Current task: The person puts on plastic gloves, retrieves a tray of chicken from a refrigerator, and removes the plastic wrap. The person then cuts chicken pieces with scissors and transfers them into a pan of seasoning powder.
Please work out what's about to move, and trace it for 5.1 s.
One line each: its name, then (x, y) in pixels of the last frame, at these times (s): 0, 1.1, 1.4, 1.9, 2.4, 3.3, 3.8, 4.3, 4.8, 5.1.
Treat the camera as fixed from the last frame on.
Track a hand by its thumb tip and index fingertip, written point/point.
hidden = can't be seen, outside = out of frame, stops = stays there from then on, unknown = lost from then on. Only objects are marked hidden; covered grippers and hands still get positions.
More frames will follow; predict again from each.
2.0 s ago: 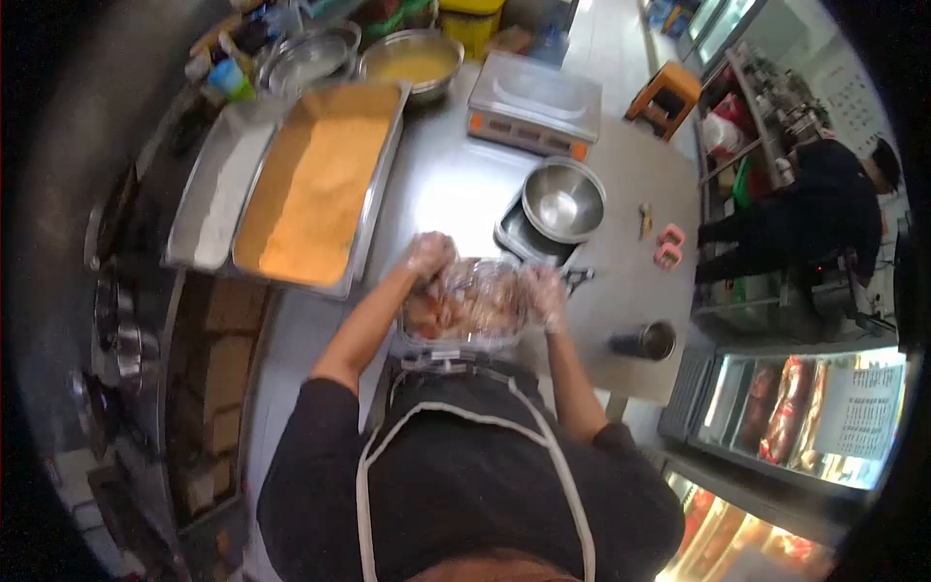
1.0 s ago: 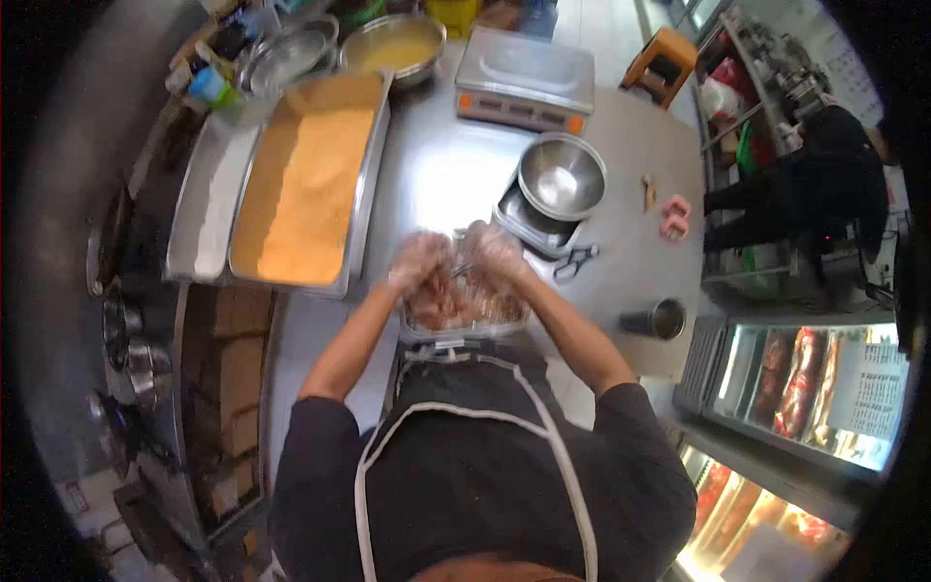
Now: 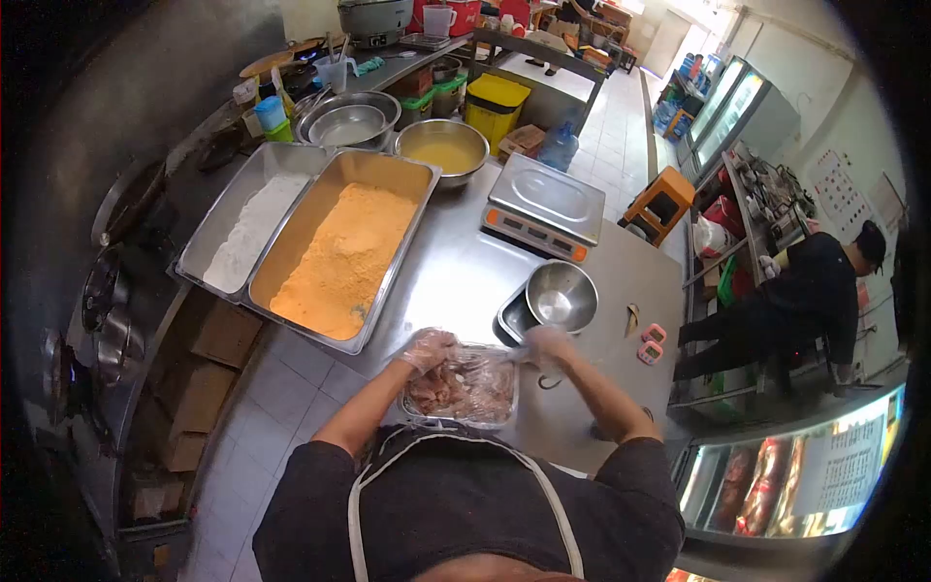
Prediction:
clear plastic wrap: (471, 378) (464, 382) (454, 393) stops
pale raw chicken piece: hidden hidden hidden (454, 353) (466, 352) (493, 418) (351, 296) (345, 311) stops
left hand: (456, 350)/(452, 346) (448, 367)/(450, 358) (441, 373)/(439, 368) (431, 341)/(424, 337) (448, 337)/(451, 326) (329, 376)/(338, 368) (317, 266)/(298, 266) (410, 356)/(408, 343) (388, 369)/(383, 359) (400, 372)/(394, 358)
right hand: (523, 352)/(533, 350) (480, 361)/(488, 358) (449, 354)/(453, 347) (452, 350)/(457, 340) (459, 352)/(460, 339) (469, 412)/(452, 409) (350, 304)/(362, 271) (459, 354)/(459, 345) (442, 372)/(438, 364) (449, 352)/(453, 345)

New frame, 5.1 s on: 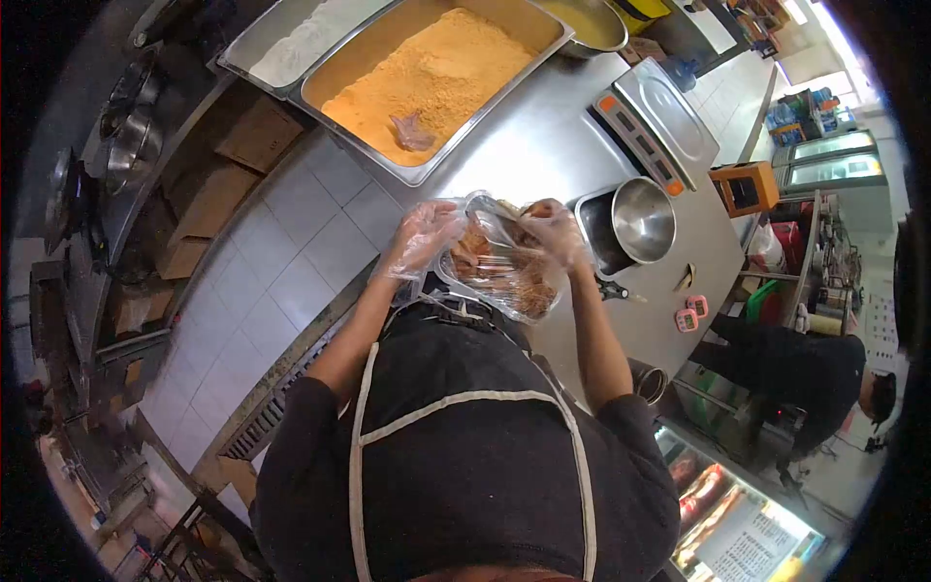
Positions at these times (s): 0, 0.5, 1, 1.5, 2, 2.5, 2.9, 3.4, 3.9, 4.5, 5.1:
metal tray of raw chicken: (502, 262) (502, 262) (502, 262) (502, 262) (502, 262) (502, 262) (502, 262) (502, 262) (505, 262) (509, 248) (523, 256)
reddish raw chicken piece: (540, 211) (506, 203) (445, 184) (304, 139) (352, 81) (386, 87) stops
raw chicken wing with pointed tip: hidden hidden hidden hidden hidden hidden hidden hidden hidden (517, 222) (556, 208)
left hand: (461, 226)/(459, 207) (507, 206)/(516, 208) (453, 178)/(456, 166) (254, 111)/(284, 91) (328, 61)/(334, 56) (312, 35)/(312, 27) (349, 60)/(351, 51) (350, 67)/(351, 60) (350, 64)/(351, 60) (350, 64)/(352, 60) (547, 198)/(554, 191)
right hand: (522, 224)/(527, 217) (572, 206)/(553, 193) (537, 160)/(487, 155) (393, 126)/(401, 120) (418, 98)/(428, 107) (461, 74)/(472, 73) (538, 223)/(540, 215) (487, 240)/(490, 227) (493, 262)/(491, 243) (525, 236)/(523, 216) (570, 238)/(572, 222)

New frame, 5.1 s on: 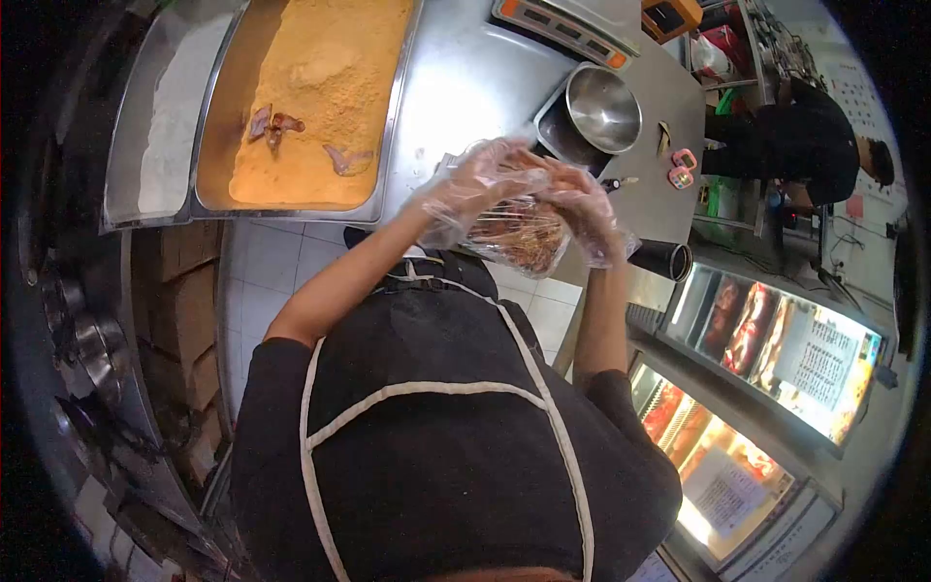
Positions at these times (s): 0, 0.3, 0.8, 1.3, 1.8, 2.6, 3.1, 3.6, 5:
black-handled kitchen scissors: (614, 183) (614, 183) (614, 183) (614, 183) (614, 183) (615, 183) (618, 189) (612, 196) (528, 147)
raw chicken wing with pointed tip: (532, 169) (475, 127) (314, 182) (244, 174) (368, 207) (513, 149) (480, 144) (421, 161) (523, 70)
left hand: (522, 170)/(521, 152) (463, 124)/(463, 117) (302, 130)/(310, 125) (237, 135)/(240, 121) (375, 169)/(381, 164) (520, 130)/(517, 132) (488, 137)/(485, 133) (439, 148)/(428, 152) (544, 58)/(545, 60)
right hand: (562, 193)/(552, 169) (516, 161)/(515, 142) (320, 183)/(336, 183) (270, 200)/(287, 189) (380, 250)/(381, 251) (593, 192)/(603, 192) (607, 204)/(612, 205) (608, 209)/(609, 208) (568, 180)/(494, 165)

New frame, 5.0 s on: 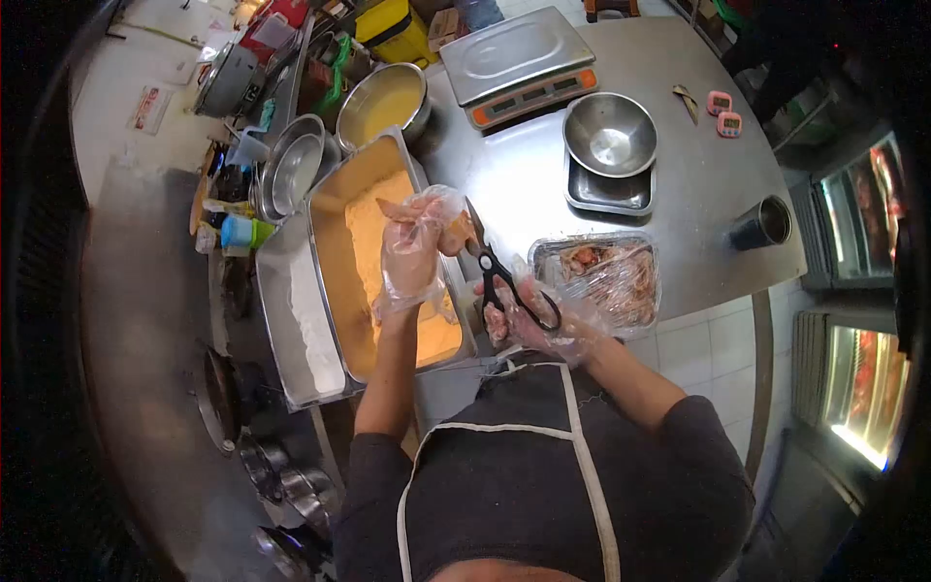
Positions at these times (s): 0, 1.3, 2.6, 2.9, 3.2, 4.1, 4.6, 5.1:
black-handled kitchen scissors: (492, 269) (465, 270) (461, 266) (464, 263) (455, 260) (549, 236) (572, 234) (577, 234)
raw chicken wing with pointed tip: (441, 227) (418, 237) (422, 238) (419, 233) (423, 241) (347, 318) (332, 311) (337, 308)
left hand: (444, 208)/(453, 203) (426, 226)/(425, 224) (429, 227)/(435, 221) (433, 222)/(437, 220) (428, 229)/(433, 228) (349, 309)/(350, 303) (327, 297)/(335, 294) (312, 298)/(330, 288)
right hand: (526, 277)/(481, 296) (494, 306)/(468, 290) (479, 284)/(455, 297) (495, 279)/(466, 297) (487, 262)/(459, 287) (561, 244)/(542, 259) (581, 245)/(564, 257) (583, 242)/(566, 256)

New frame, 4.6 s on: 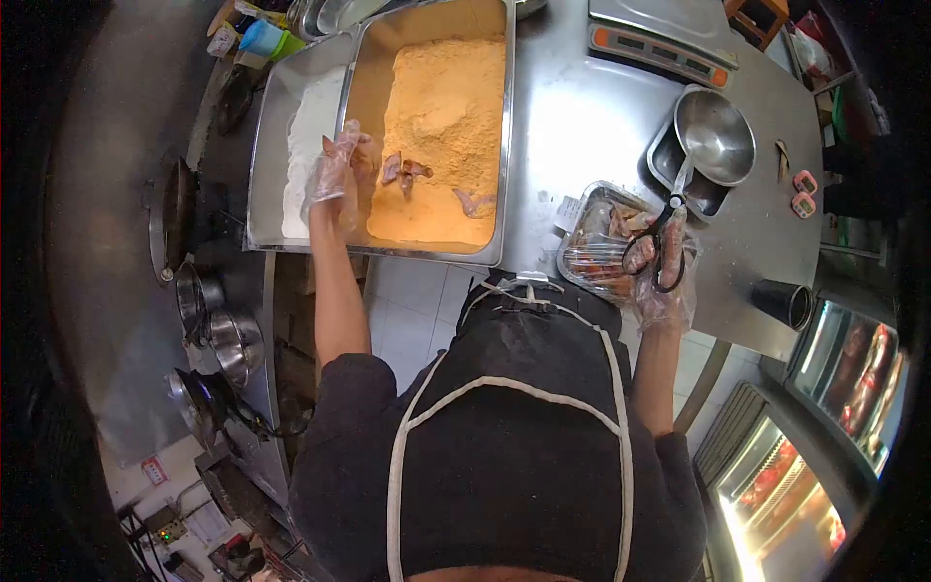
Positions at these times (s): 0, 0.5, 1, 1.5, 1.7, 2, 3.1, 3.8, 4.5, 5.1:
black-handled kitchen scissors: (672, 208) (676, 210) (676, 212) (715, 232) (731, 240) (726, 248) (733, 271) stops
raw chicken wing with pointed tip: (349, 151) (351, 151) (357, 158) (419, 186) (408, 170) hidden hidden hidden (645, 232) (608, 221)
left hand: (351, 134)/(360, 134) (328, 129)/(352, 125) (360, 139)/(367, 131) (432, 196)/(433, 183) (427, 171)/(426, 155) (489, 156)/(487, 127) (632, 231)/(627, 228) (609, 229)/(609, 215) (624, 234)/(626, 227) (598, 229)/(615, 220)
right hand: (679, 224)/(651, 223) (682, 223)/(654, 223) (680, 223)/(655, 224) (704, 239)/(693, 233) (723, 244)/(734, 238) (730, 278)/(740, 256) (643, 237)/(646, 228) (622, 232)/(626, 225) (643, 235)/(655, 224) (634, 187)/(623, 185)

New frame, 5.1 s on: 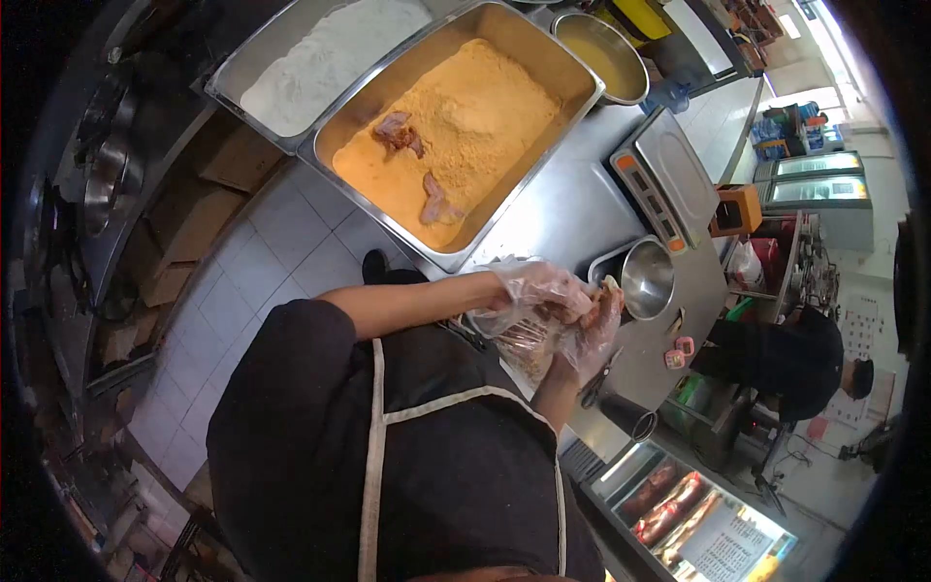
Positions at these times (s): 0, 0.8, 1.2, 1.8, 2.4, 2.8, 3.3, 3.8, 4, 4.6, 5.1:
raw chicken wing with pointed tip: (579, 301) (538, 243) (543, 302) (587, 363) hidden hidden hidden hidden hidden (505, 236) (301, 176)
left hand: (572, 303)/(581, 302) (513, 241)/(516, 233) (519, 303)/(524, 293) (558, 370)/(558, 356) (587, 253)/(603, 217) (556, 334)/(574, 327) (545, 399)/(560, 382) (535, 339)/(544, 321) (530, 304)/(546, 289) (508, 256)/(518, 236) (302, 139)/(310, 135)
right hand: (615, 291)/(605, 285) (534, 249)/(538, 240) (539, 317)/(545, 303) (603, 385)/(583, 356) (618, 302)/(623, 276) (591, 348)/(600, 342) (567, 410)/(585, 392) (566, 348)/(572, 319) (555, 307)/(554, 283) (540, 240)/(528, 213) (608, 246)/(587, 227)

